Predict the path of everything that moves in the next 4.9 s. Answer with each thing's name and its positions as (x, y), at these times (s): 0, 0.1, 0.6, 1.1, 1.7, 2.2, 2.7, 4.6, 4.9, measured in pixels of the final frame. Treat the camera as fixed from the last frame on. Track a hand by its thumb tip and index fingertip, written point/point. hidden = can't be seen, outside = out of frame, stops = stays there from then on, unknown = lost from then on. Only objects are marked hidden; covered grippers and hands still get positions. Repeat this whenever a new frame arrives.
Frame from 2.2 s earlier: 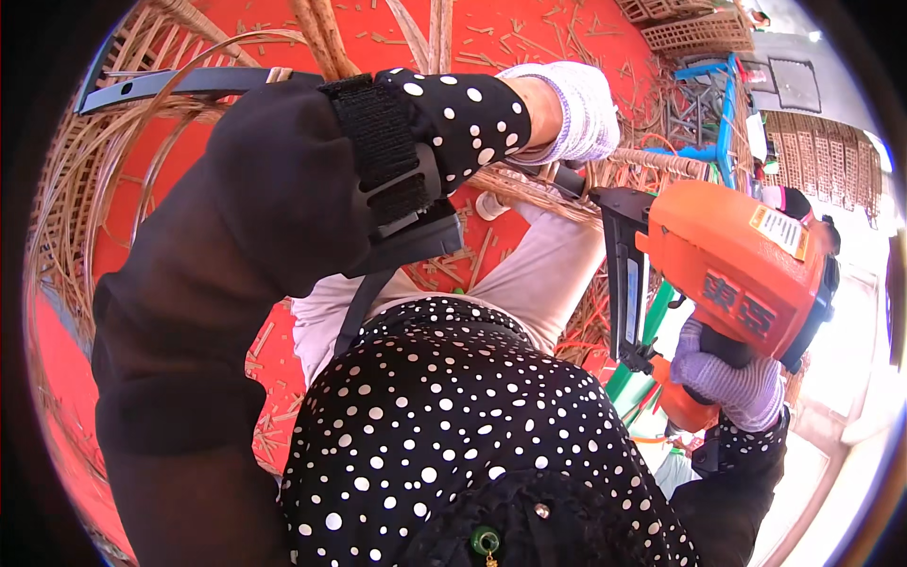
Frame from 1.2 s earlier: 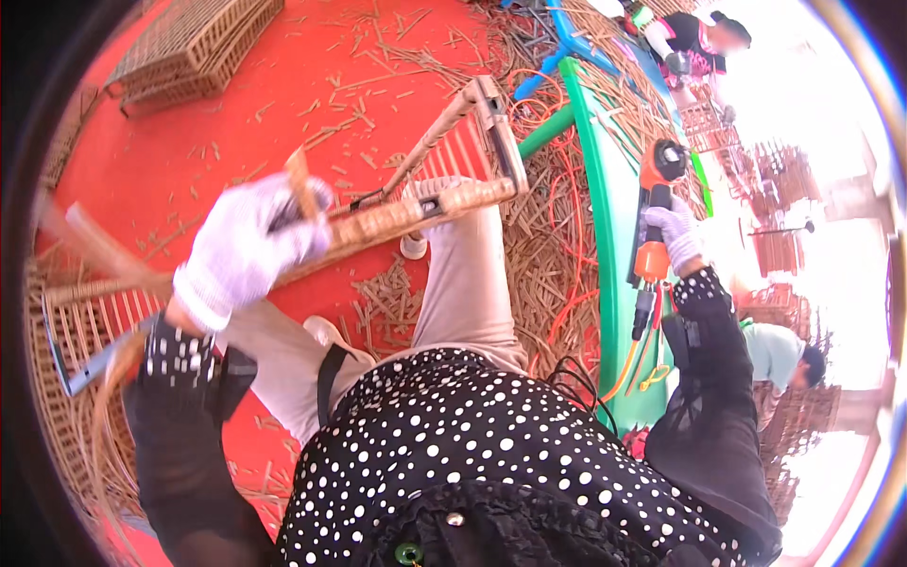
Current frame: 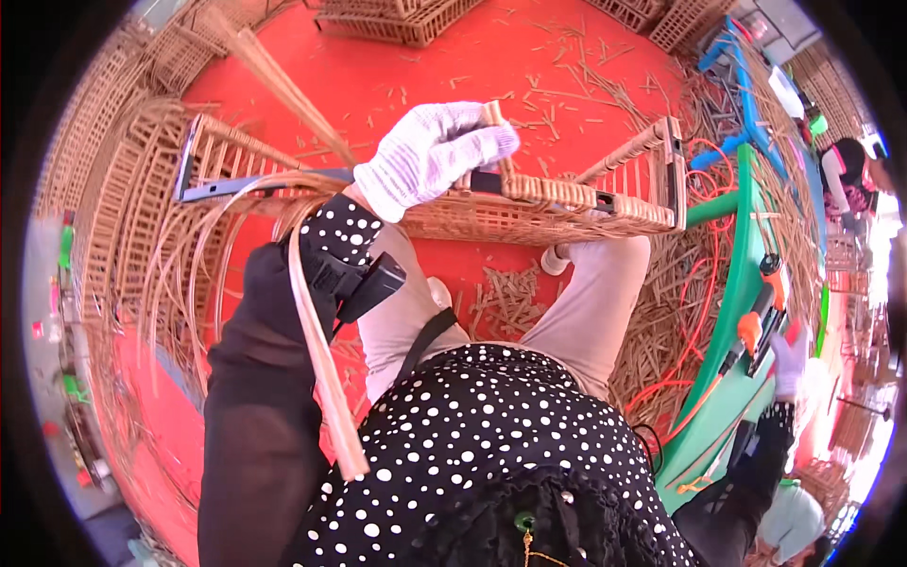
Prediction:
red-handled cutters: (792, 333) (731, 237) (561, 226) (571, 208) (731, 417) (739, 419) (750, 422) stops
partly woven wicker basket with dark metal frame: (446, 210) (435, 221) (419, 230) (426, 232) (425, 207) (438, 172) (440, 180) (381, 180) (387, 190)
short rattan strip piece: (499, 139) (495, 152) (501, 170) (493, 158) hidden hidden hidden hidden hidden
left hand: (505, 142)/(505, 144) (495, 147)/(501, 148) (507, 162)/(514, 168) (487, 135)/(499, 146) (417, 136)/(416, 115) (407, 114)/(403, 118) (406, 101)/(407, 103) (534, 174)/(489, 137) (537, 188)/(499, 148)
right hand: (778, 337)/(795, 313) (729, 271)/(748, 220) (595, 251)/(591, 183) (609, 242)/(611, 183) (737, 391)/(752, 401) (741, 272)/(763, 253) (631, 182)/(643, 148) (610, 60)/(630, 107) (606, 44)/(630, 102)

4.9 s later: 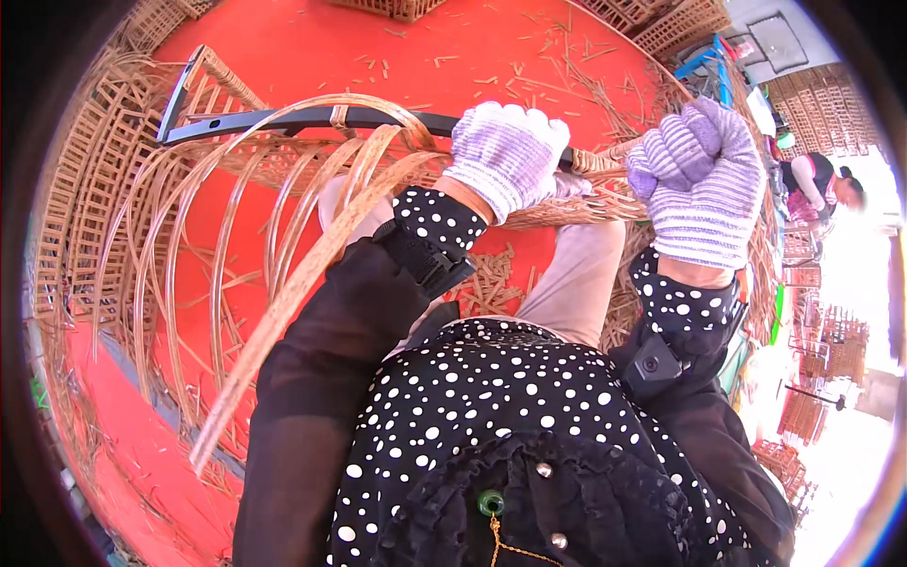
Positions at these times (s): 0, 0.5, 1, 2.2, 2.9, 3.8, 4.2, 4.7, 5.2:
partly woven wicker basket with dark metal frame: (418, 163) (417, 181) (421, 180) (477, 147) (482, 159) (512, 185) (486, 190) (441, 180) (443, 180)
left hand: (577, 185)/(545, 140) (563, 199)/(559, 147) (539, 197)/(564, 177) (544, 181)/(534, 176) (604, 225)/(593, 214) (580, 109)/(564, 89) (587, 64)/(578, 26) (533, 194)/(518, 161) (561, 191)/(552, 217)
right hand: (708, 97)/(722, 154) (619, 29)/(646, 69) (571, 120)/(586, 104) (546, 150)/(544, 138) (565, 157)/(561, 136) (560, 186)/(581, 149) (549, 173)/(562, 149) (564, 175)/(556, 152) (558, 175)/(553, 149)

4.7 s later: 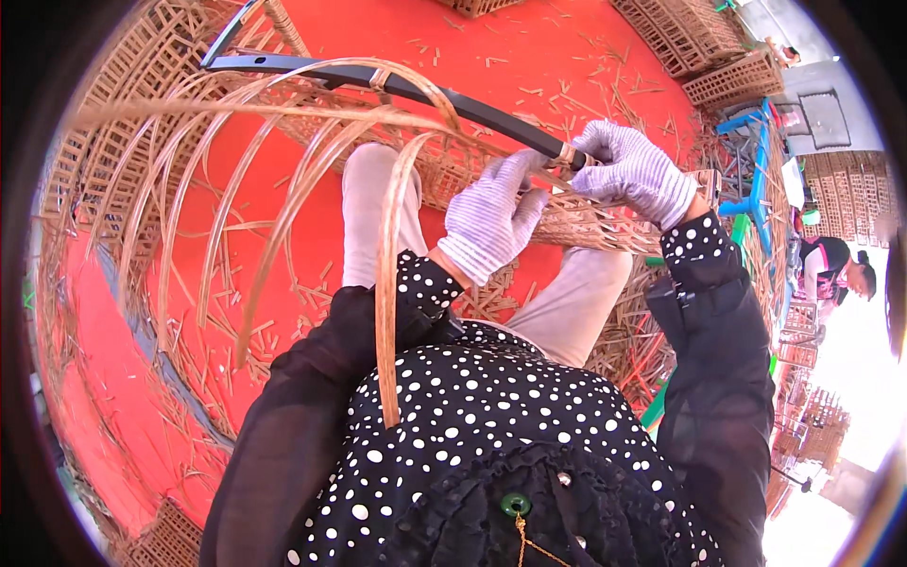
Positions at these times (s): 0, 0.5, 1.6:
partly woven wicker basket with dark metal frame: (453, 163) (455, 164) (484, 196)
left hand: (542, 196)/(533, 161) (569, 195)/(554, 219) (578, 80)/(584, 100)
right hand: (576, 183)/(574, 160) (571, 182)/(571, 156) (555, 189)/(562, 177)

